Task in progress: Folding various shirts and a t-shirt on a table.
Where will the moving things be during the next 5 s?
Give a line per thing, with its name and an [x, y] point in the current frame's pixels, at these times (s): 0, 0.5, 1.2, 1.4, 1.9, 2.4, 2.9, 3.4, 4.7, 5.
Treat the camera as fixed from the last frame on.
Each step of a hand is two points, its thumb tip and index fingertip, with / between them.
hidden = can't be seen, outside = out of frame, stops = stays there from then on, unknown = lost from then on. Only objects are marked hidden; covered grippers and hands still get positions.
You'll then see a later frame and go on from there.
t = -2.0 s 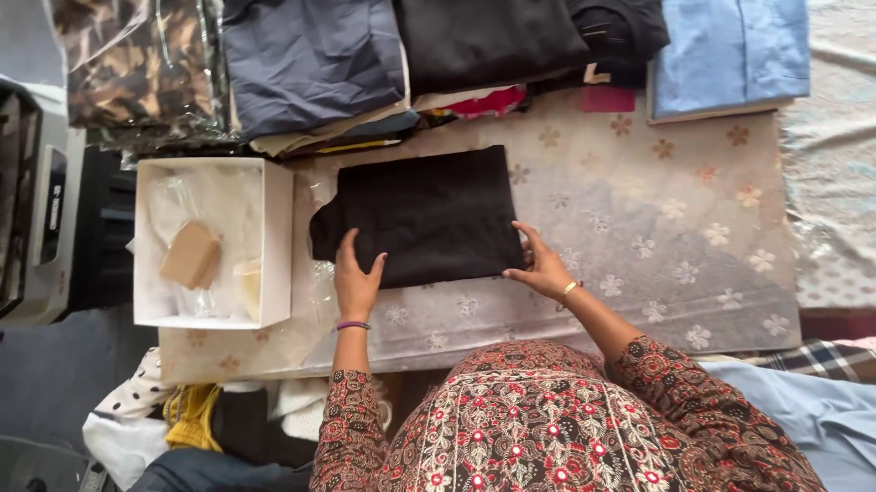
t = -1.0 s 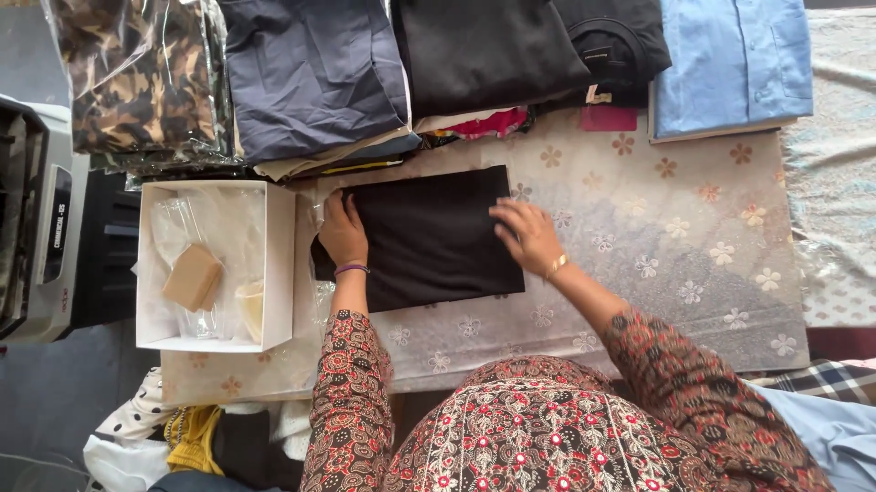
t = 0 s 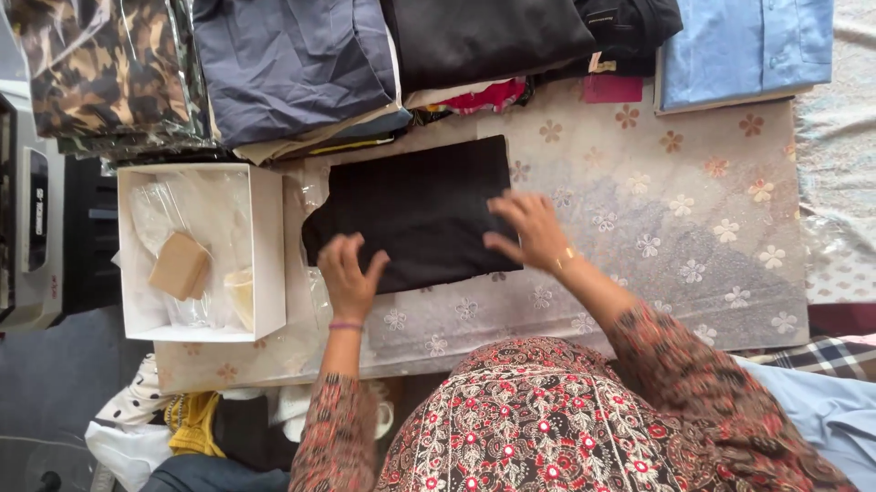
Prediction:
black polo shirt with round badge: [415, 215] [415, 218] [415, 219] [415, 219] [415, 219] [400, 226] [411, 288] [450, 248] [508, 254] [518, 258]
left hand: [385, 254]/[359, 237] [363, 296]/[364, 287] [409, 220]/[392, 188] [398, 222]/[378, 192] [402, 242]/[380, 211] [409, 253]/[409, 246] [377, 237]/[403, 231] [358, 249]/[391, 227] [413, 254]/[394, 249] [405, 253]/[383, 242]
right hand: [487, 239]/[494, 205] [524, 269]/[517, 263] [441, 230]/[436, 192] [469, 216]/[470, 180] [454, 243]/[452, 205] [456, 219]/[457, 196] [467, 352]/[431, 346] [559, 296]/[533, 289] [503, 285]/[496, 263] [474, 259]/[468, 246]

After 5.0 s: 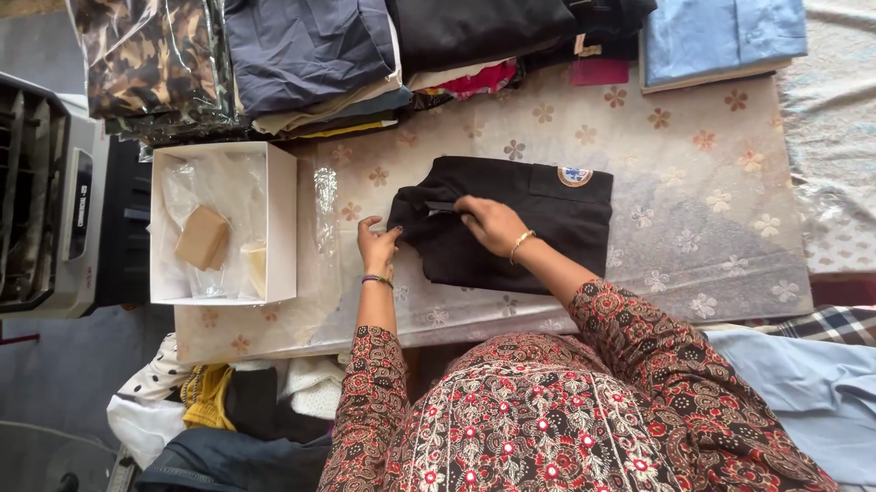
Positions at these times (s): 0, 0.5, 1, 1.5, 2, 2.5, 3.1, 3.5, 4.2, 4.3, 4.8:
black polo shirt with round badge: [506, 223] [506, 225] [507, 224] [508, 222] [517, 215] [517, 215] [512, 222] [536, 217] [505, 223] [504, 223] [511, 218]
left hand: [401, 228]/[380, 219] [433, 243]/[414, 222] [405, 209]/[398, 204] [382, 210]/[388, 200] [428, 231]/[406, 200] [466, 282]/[459, 248] [510, 316]/[515, 281] [460, 277]/[434, 267] [451, 265]/[448, 262] [446, 255]/[444, 248] [447, 220]/[412, 205]
right hand: [463, 223]/[457, 211] [442, 218]/[439, 208] [444, 251]/[431, 226] [454, 261]/[441, 237] [547, 243]/[551, 206] [590, 277]/[595, 245] [606, 168]/[611, 171] [606, 158]/[614, 142] [567, 187]/[578, 175] [576, 189]/[582, 177] [590, 222]/[600, 216]

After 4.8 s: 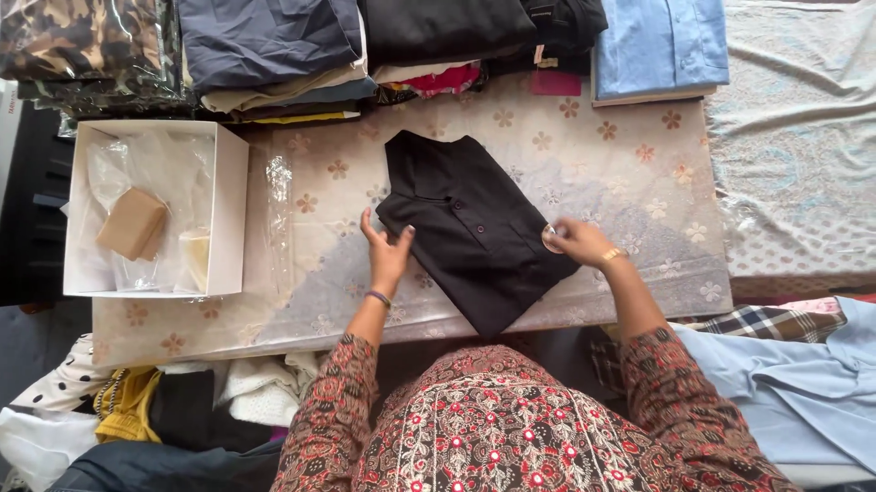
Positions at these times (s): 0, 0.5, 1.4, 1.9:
black polo shirt with round badge: [472, 230] [477, 233] outside outside
left hand: [410, 227]/[375, 211] [439, 249]/[406, 203] [636, 39]/outside [612, 44]/[604, 4]
right hand: [546, 238]/[554, 234] [508, 207]/[497, 171] [775, 37]/outside [719, 31]/[736, 20]

